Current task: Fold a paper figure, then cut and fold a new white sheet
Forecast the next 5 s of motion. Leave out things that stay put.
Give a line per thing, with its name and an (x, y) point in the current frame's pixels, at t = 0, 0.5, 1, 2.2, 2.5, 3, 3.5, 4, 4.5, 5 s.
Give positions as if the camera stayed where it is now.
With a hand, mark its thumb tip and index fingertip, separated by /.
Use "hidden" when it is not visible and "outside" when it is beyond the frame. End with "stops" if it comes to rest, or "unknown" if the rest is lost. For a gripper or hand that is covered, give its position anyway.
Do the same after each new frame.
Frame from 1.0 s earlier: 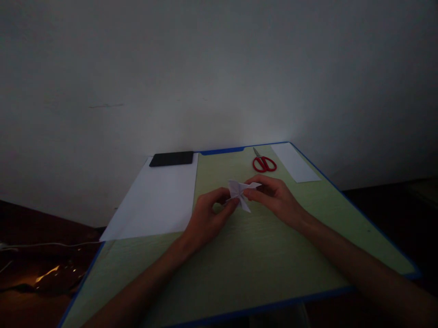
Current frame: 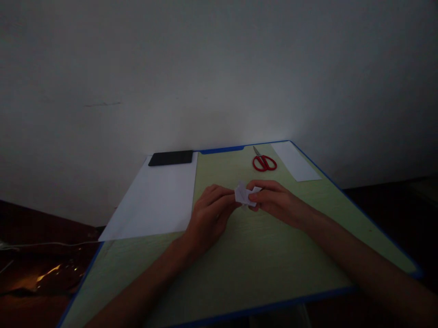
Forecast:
white folded paper figure: (244, 195) (243, 193) (243, 192) (233, 201) (230, 196) (235, 195) (238, 191) (237, 195) (236, 202) (237, 194)
left hand: (238, 205)/(244, 201) (241, 205)/(247, 202) (241, 204)/(243, 202) (237, 198)/(235, 200) (236, 197)/(236, 195) (233, 191)/(238, 192) (236, 195)/(239, 188) (240, 200)/(240, 194) (240, 204)/(240, 204) (240, 200)/(238, 197)
right hand: (249, 198)/(249, 199) (249, 196)/(247, 196) (247, 193)/(247, 195) (243, 205)/(231, 192) (242, 204)/(230, 189) (242, 196)/(234, 184) (243, 196)/(242, 188) (244, 197)/(242, 194) (243, 205)/(241, 205) (243, 198)/(240, 194)

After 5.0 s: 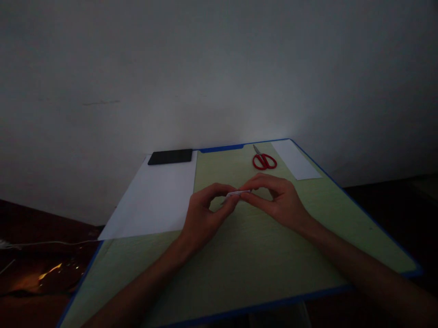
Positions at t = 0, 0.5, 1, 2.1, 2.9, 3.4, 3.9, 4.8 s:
white folded paper figure: (237, 193) (236, 191) (237, 182) (237, 197) (237, 199) (232, 188) (239, 190) (234, 190)
left hand: (240, 199)/(238, 196) (236, 192)/(235, 196) (236, 193)/(230, 183) (234, 201)/(243, 195) (243, 204)/(237, 204) (232, 190)/(231, 191) (235, 191)/(233, 192) (229, 185)/(228, 189)
right hand: (242, 196)/(240, 193) (243, 195)/(241, 192) (244, 188)/(243, 185) (245, 198)/(238, 191) (243, 198)/(241, 202) (239, 194)/(240, 193) (244, 189)/(246, 191) (242, 197)/(232, 184)

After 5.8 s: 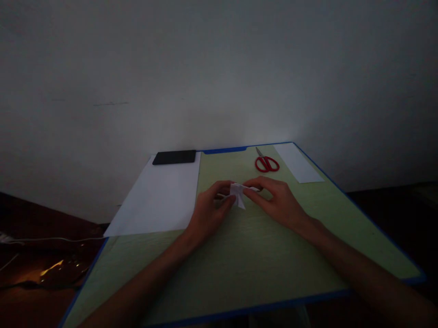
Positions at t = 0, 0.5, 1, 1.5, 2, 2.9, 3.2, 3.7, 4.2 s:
white folded paper figure: (238, 193) (236, 191) (233, 203) (232, 206) (228, 202) (230, 200) stops
left hand: (233, 197)/(235, 187) (231, 198)/(231, 183) (224, 197)/(229, 187) (223, 195)/(232, 191) (227, 224)/(231, 213) (227, 220)/(237, 211) (229, 220)/(236, 212) (222, 217)/(233, 211) (225, 221)/(231, 210)
right hand: (245, 192)/(242, 188) (248, 193)/(245, 192) (244, 212)/(241, 211) (242, 216)/(238, 214) (241, 216)/(235, 213) (237, 215)/(233, 212) (238, 218)/(235, 214) (239, 212)/(237, 212) (238, 210)/(237, 209)

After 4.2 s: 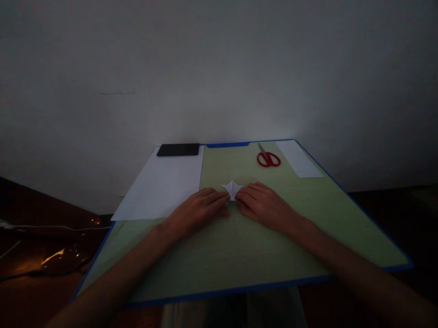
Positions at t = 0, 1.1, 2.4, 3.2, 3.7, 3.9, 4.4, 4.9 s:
white folded paper figure: (233, 190) (231, 190) (233, 189) (234, 197) (235, 198) (232, 196) (232, 200) (233, 205)
left hand: (226, 211)/(233, 200) (231, 203)/(231, 205) (230, 195)/(234, 191) (237, 195)/(233, 193) (234, 197)/(232, 185) (231, 195)/(230, 186) (226, 193)/(232, 190) (227, 206)/(234, 203)
right hand: (239, 201)/(237, 201) (239, 203)/(237, 202) (242, 193)/(240, 194) (240, 197)/(238, 193) (241, 196)/(238, 195) (239, 197)/(236, 194) (242, 202)/(238, 203) (241, 207)/(237, 206)

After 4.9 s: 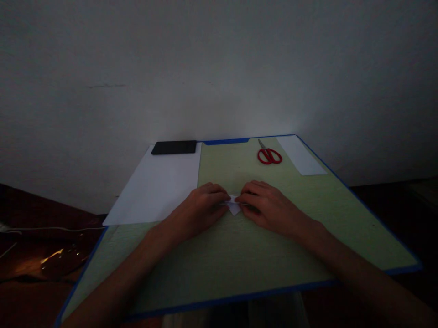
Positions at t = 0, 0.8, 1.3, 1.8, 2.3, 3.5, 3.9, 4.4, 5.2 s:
white folded paper figure: (233, 205) (234, 205) (234, 206) (235, 207) (233, 206) (233, 211) (232, 181) (236, 172) (233, 176)
left hand: (226, 207)/(234, 203) (224, 206)/(234, 204) (229, 202)/(232, 205) (226, 197)/(232, 202) (228, 197)/(233, 197) (226, 204)/(229, 203) (228, 181)/(232, 170) (233, 173)/(236, 172) (238, 181)/(237, 173)
right hand: (241, 207)/(237, 206) (239, 204)/(236, 207) (239, 202)/(235, 205) (243, 197)/(237, 200) (240, 196)/(236, 187) (239, 204)/(240, 201) (235, 182)/(234, 180) (242, 177)/(243, 166) (248, 176)/(243, 176)

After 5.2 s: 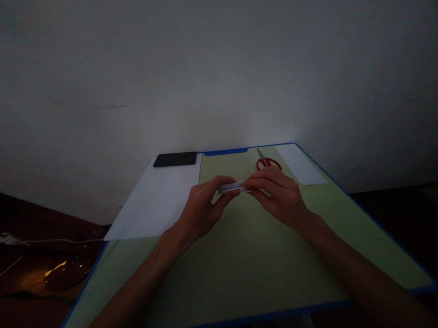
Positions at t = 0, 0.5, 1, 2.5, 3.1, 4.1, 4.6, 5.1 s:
right hand: (248, 188)/(242, 188) (249, 192)/(243, 191) (248, 191)/(244, 192) (241, 197)/(240, 189) (244, 192)/(244, 175) (245, 189)/(240, 184) stops

